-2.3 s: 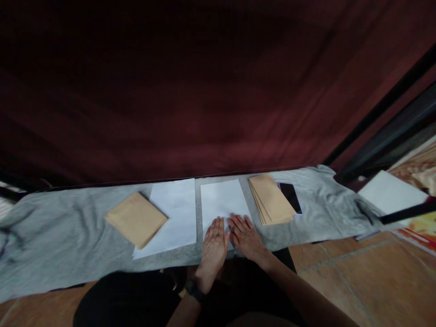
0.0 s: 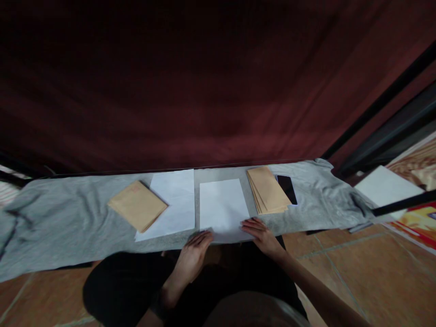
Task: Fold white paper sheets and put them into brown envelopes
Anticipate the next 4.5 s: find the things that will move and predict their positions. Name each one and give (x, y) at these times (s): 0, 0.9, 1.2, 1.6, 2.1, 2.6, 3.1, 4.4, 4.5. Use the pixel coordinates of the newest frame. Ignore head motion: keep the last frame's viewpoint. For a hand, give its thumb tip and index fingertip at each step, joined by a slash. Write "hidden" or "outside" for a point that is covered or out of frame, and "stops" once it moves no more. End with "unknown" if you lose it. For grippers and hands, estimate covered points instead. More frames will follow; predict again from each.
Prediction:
left hand: (205, 244)/(215, 238) (204, 227)/(205, 228) (204, 220)/(202, 222) (204, 214)/(201, 214) (204, 206)/(201, 207) (205, 204)/(201, 205) (204, 204)/(202, 204) (221, 210)/(218, 197) (222, 209)/(217, 196)
right hand: (252, 236)/(240, 229) (250, 222)/(248, 221) (248, 213)/(249, 206) (244, 207)/(248, 197) (242, 199)/(246, 191) (242, 198)/(243, 189) (231, 205)/(232, 195) (225, 200)/(227, 190) (229, 199)/(231, 189)

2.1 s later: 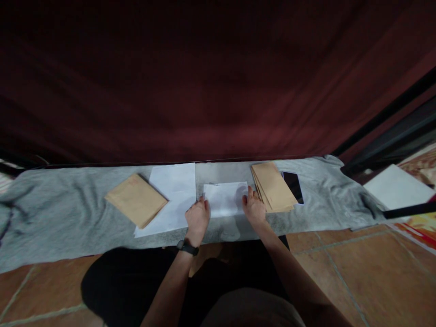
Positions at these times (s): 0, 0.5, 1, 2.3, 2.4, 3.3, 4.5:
left hand: (206, 203)/(203, 203) (207, 200)/(203, 201) (206, 200)/(203, 200) (224, 207)/(221, 194) (224, 206)/(220, 193) (224, 205)/(217, 192) (224, 207)/(222, 193)
right hand: (246, 196)/(250, 188) (245, 195)/(247, 186) (234, 202)/(235, 191) (228, 197)/(229, 187) (231, 196)/(234, 185) (237, 197)/(244, 185) (238, 197)/(243, 186)

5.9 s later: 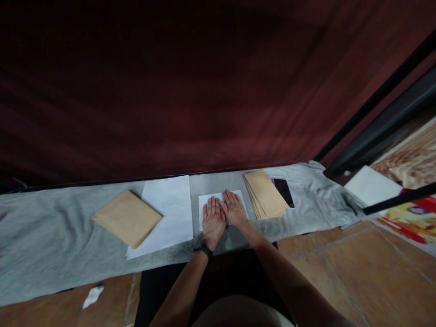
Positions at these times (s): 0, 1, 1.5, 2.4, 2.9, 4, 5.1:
left hand: (220, 214)/(217, 201) (221, 214)/(216, 202) (219, 215)/(212, 202) (216, 208)/(210, 198) (224, 208)/(219, 197) (215, 208)/(209, 198) (213, 233)/(222, 220)
right hand: (222, 204)/(222, 196) (231, 203)/(235, 191) (229, 214)/(230, 201) (232, 215)/(235, 201) (232, 215)/(236, 202) (232, 207)/(236, 195) (233, 228)/(232, 214)

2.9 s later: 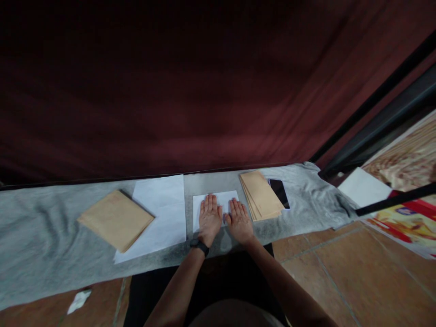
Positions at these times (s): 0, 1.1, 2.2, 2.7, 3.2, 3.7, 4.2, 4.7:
left hand: (219, 208)/(214, 197) (210, 209)/(204, 198) (207, 234)/(217, 221) (219, 227)/(220, 214) (219, 209)/(216, 197) (214, 209)/(211, 197) (212, 208)/(206, 197) (211, 208)/(205, 197)
right hand: (227, 215)/(231, 202) (227, 208)/(232, 196) (228, 229)/(227, 215) (223, 234)/(220, 220) (223, 233)/(221, 220) (219, 209)/(218, 200) (224, 205)/(230, 194) (230, 217)/(234, 204)

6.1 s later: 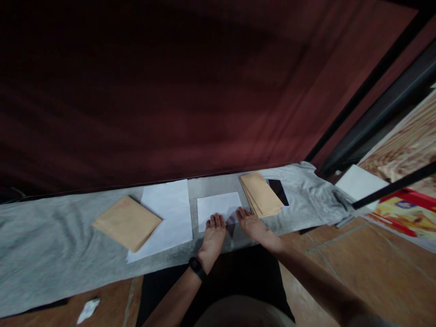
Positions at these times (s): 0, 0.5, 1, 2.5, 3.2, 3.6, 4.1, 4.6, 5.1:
left hand: (216, 230)/(223, 218) (212, 218)/(215, 217) (214, 219)/(218, 218) (215, 205)/(210, 196) (214, 212)/(211, 200) (214, 212)/(211, 200) (229, 227)/(226, 212) (220, 237)/(215, 221) (215, 240)/(213, 224)
right hand: (244, 221)/(236, 214) (246, 197)/(242, 196) (229, 196)/(224, 187) (224, 230)/(222, 217) (224, 206)/(224, 196) (228, 215)/(229, 202) (226, 235)/(223, 220) (236, 236)/(234, 220) (231, 239)/(229, 224)

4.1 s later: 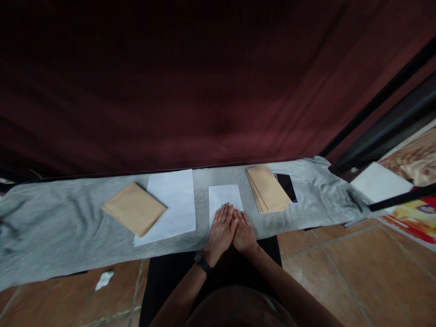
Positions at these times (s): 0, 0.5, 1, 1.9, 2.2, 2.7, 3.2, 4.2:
white paper sheet: (226, 208) (226, 207) (226, 209) (226, 208) (227, 189) (223, 209) stops
left hand: (232, 220)/(230, 205) (222, 229)/(218, 213) (218, 232)/(216, 216) unknown
right hand: (229, 227)/(227, 212) (239, 229)/(238, 213) (234, 232)/(232, 217) (237, 234)/(236, 218) (246, 213)/(252, 197) (248, 223)/(236, 212) (245, 230)/(233, 221) (240, 232)/(231, 223)

